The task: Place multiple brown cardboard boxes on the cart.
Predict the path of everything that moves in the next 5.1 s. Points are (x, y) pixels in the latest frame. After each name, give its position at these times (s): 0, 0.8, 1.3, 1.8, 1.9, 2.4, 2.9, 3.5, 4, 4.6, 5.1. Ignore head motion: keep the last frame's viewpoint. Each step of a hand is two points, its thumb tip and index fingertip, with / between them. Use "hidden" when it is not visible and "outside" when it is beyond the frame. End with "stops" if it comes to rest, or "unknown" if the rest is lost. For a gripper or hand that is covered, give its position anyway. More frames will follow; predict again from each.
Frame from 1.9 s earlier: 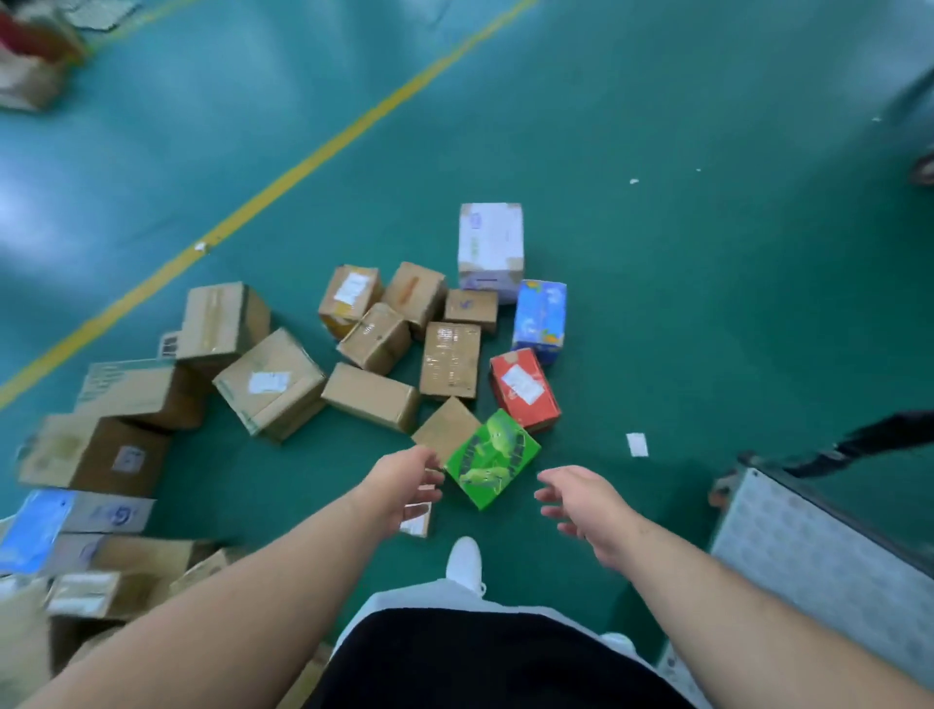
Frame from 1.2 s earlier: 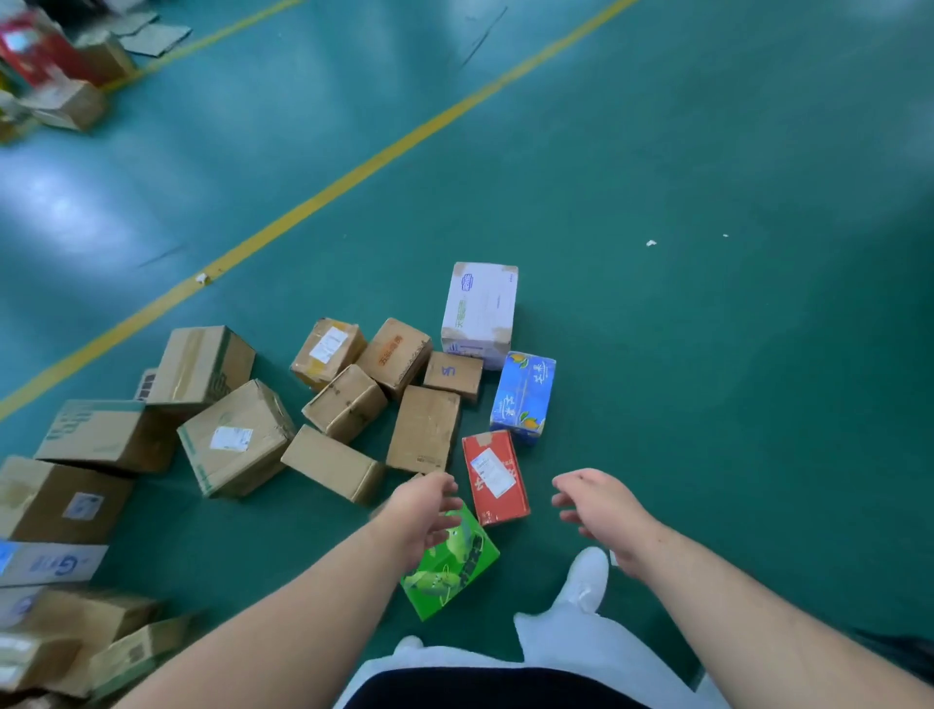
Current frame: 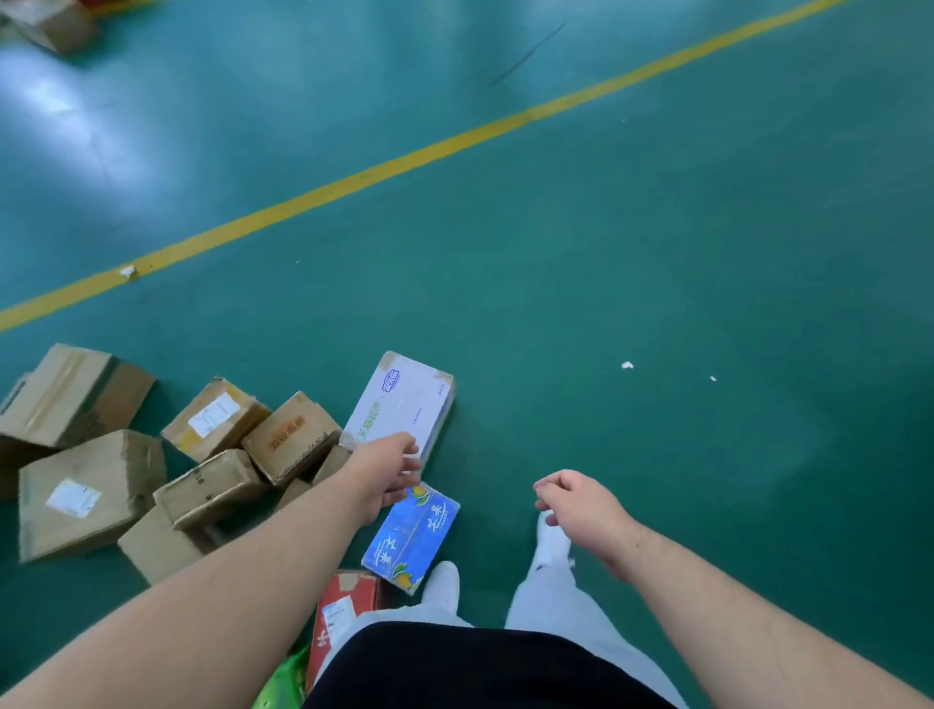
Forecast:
white diaper box: (400, 406) (400, 406) (400, 406) (400, 406) (400, 406) (391, 403) (376, 362) (398, 693) outside outside hidden
left hand: (409, 442)/(419, 456) (350, 473)/(362, 477) (333, 426)/(344, 430) (365, 456)/(372, 461) (374, 456)/(379, 460) (399, 436)/(396, 438) (341, 399)/(338, 392) outside outside outside unknown
right hand: (545, 490)/(535, 498) (516, 334)/(511, 340) (438, 316)/(438, 326) (433, 366)/(435, 365) (435, 371)/(436, 364) (432, 379)/(438, 377) (369, 290)/(369, 297) (301, 643)/(284, 630) outside outside unknown

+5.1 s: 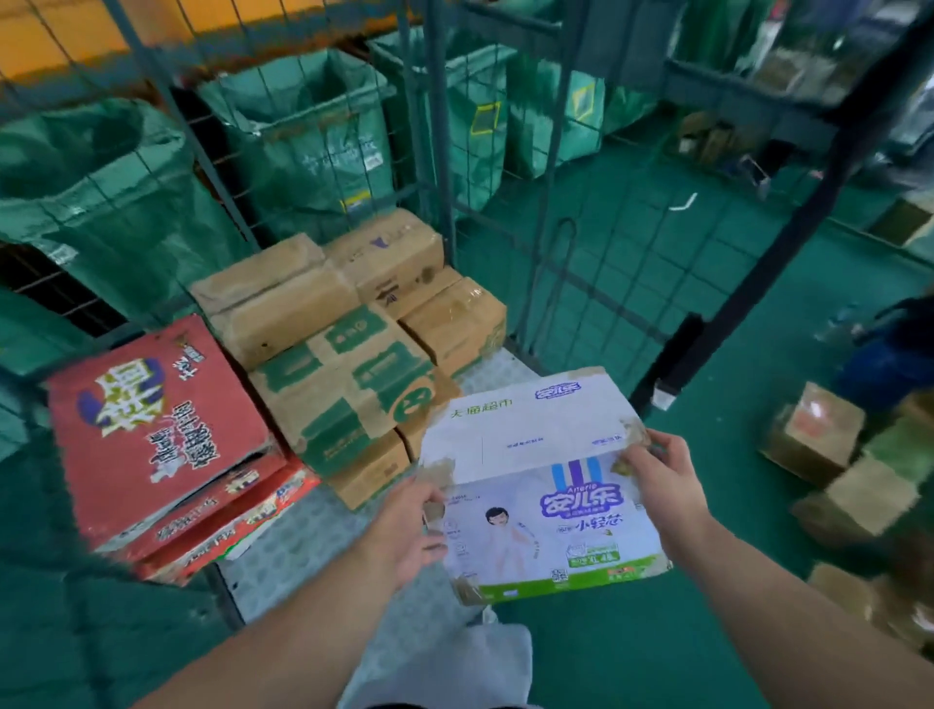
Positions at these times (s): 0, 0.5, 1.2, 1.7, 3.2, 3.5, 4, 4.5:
white diaper box: (540, 485) (502, 282) (450, 247) (448, 247) (589, 287) hidden hidden hidden
left hand: (453, 492)/(440, 485) (445, 340)/(436, 335) (435, 301)/(417, 308) (438, 314)/(421, 307) (782, 457)/(784, 469) outside outside outside
right hand: (626, 449)/(637, 436) (567, 266)/(578, 255) (492, 265)/(491, 257) (488, 270)/(494, 260) (852, 535)/(834, 533) outside outside outside

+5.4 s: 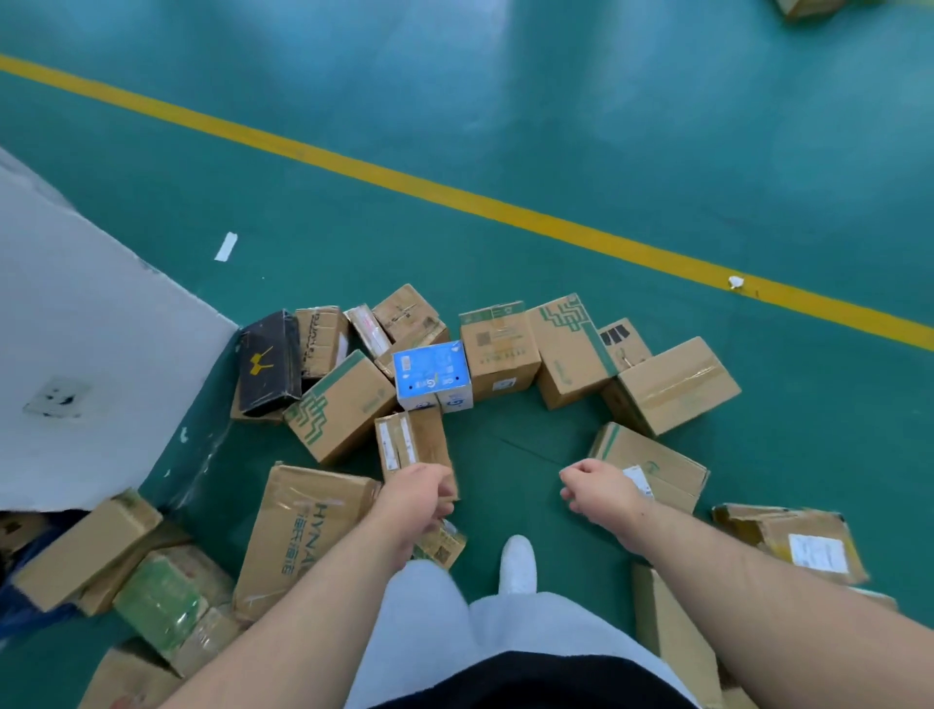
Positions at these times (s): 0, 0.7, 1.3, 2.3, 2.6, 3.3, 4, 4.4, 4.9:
brown box with QR code and shipping label: (501, 351) (501, 351) (501, 351) (461, 284) (391, 315) outside outside outside outside
left hand: (442, 469)/(450, 479) (449, 305)/(457, 307) (473, 320)/(474, 325) (439, 275)/(436, 276) (382, 344)/(369, 329) outside outside unknown
right hand: (571, 476)/(563, 486) (572, 339)/(563, 344) (547, 318)/(546, 325) (508, 232)/(498, 244) (440, 259)/(422, 265) outside outside unknown

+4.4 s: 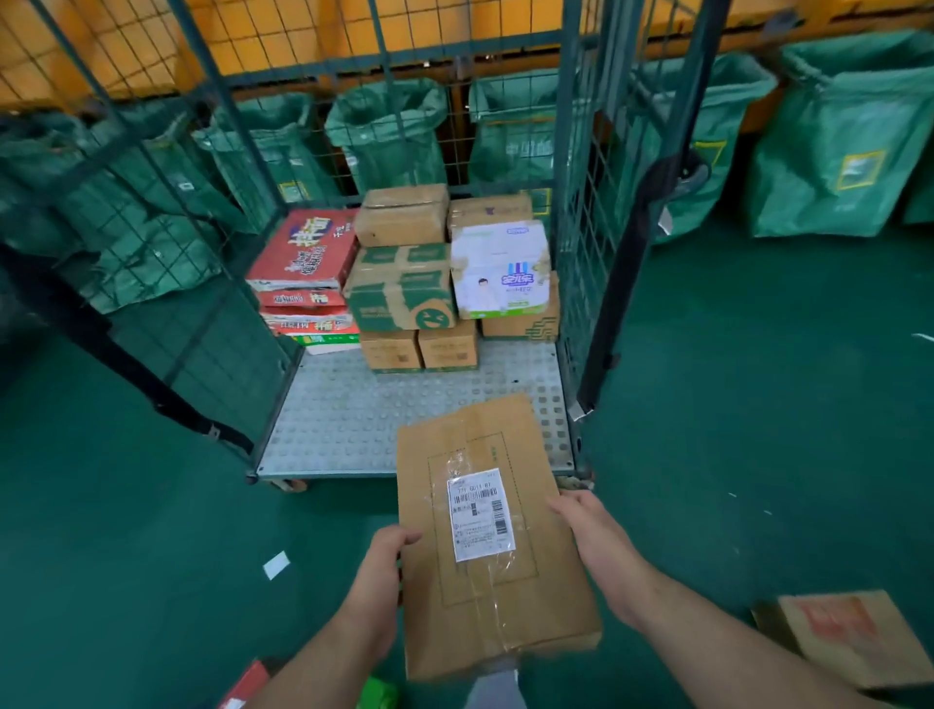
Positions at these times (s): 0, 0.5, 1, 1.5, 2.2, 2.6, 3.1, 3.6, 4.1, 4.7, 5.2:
brown box with QR code and shipping label: (490, 534) (424, 402) (456, 363) (508, 365) (519, 372) (505, 367) (521, 349) (515, 348) (514, 348) (531, 344) (531, 344)
left hand: (416, 531)/(432, 541) (366, 395)/(386, 392) (428, 322)/(434, 316) (492, 333)/(499, 322) (513, 338)/(528, 329) (508, 333)/(510, 329) (509, 328)/(508, 315) (493, 331)/(490, 335) (478, 348)/(480, 349) (488, 340)/(489, 348) (464, 327)/(465, 335)
right hand: (550, 493)/(547, 500) (454, 378)/(456, 382) (471, 351)/(463, 353) (501, 360)/(497, 365) (496, 356)/(491, 364) (495, 359)/(490, 371) (518, 342)/(517, 346) (510, 350)/(505, 353) (524, 359)/(521, 366) (519, 356)/(516, 362) (489, 347)/(485, 354)

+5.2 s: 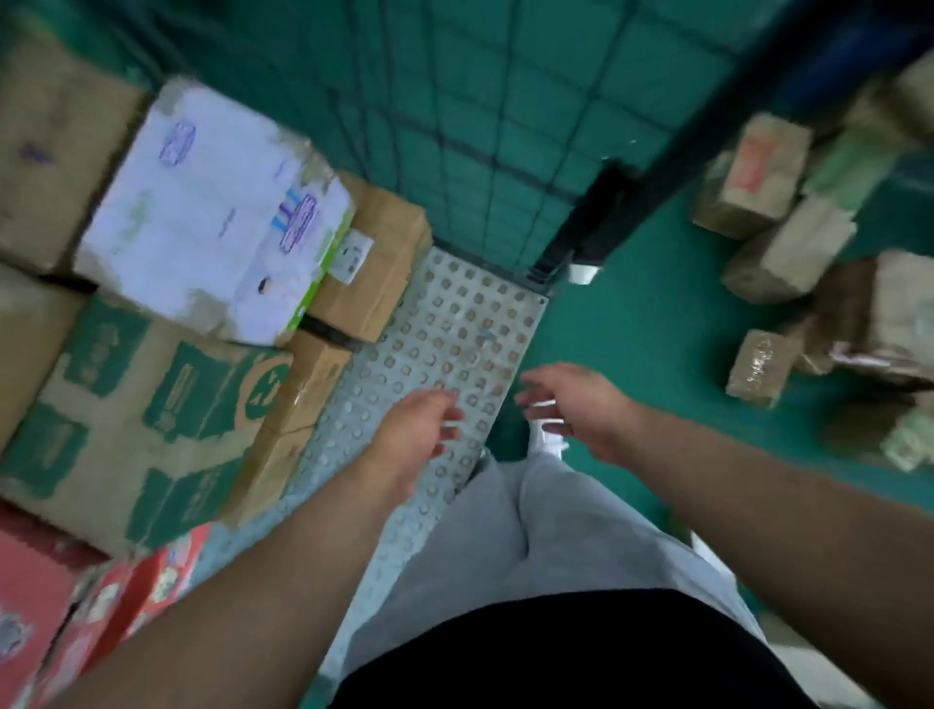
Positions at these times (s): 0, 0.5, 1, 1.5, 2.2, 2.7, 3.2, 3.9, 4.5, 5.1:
left hand: (454, 397)/(463, 401) (894, 446)/(904, 459) outside outside outside outside outside outside outside outside
right hand: (527, 375)/(521, 383) outside/(909, 510) outside outside outside outside outside outside outside outside

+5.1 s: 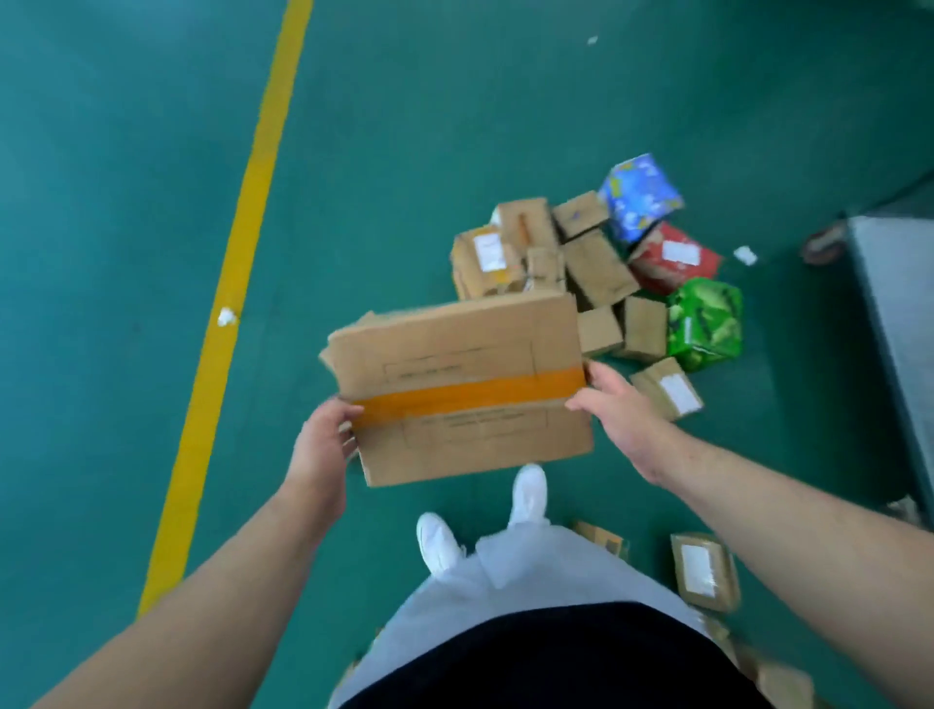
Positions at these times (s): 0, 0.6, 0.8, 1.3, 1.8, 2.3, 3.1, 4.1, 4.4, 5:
brown box with green pattern and orange tape: (464, 390) (845, 405) (922, 391) outside outside outside outside outside outside outside
left hand: (357, 411)/(368, 391) (821, 333)/(810, 310) (919, 319)/(881, 313) outside outside outside outside outside outside outside
right hand: (565, 398)/(557, 360) outside outside outside outside outside outside outside outside outside

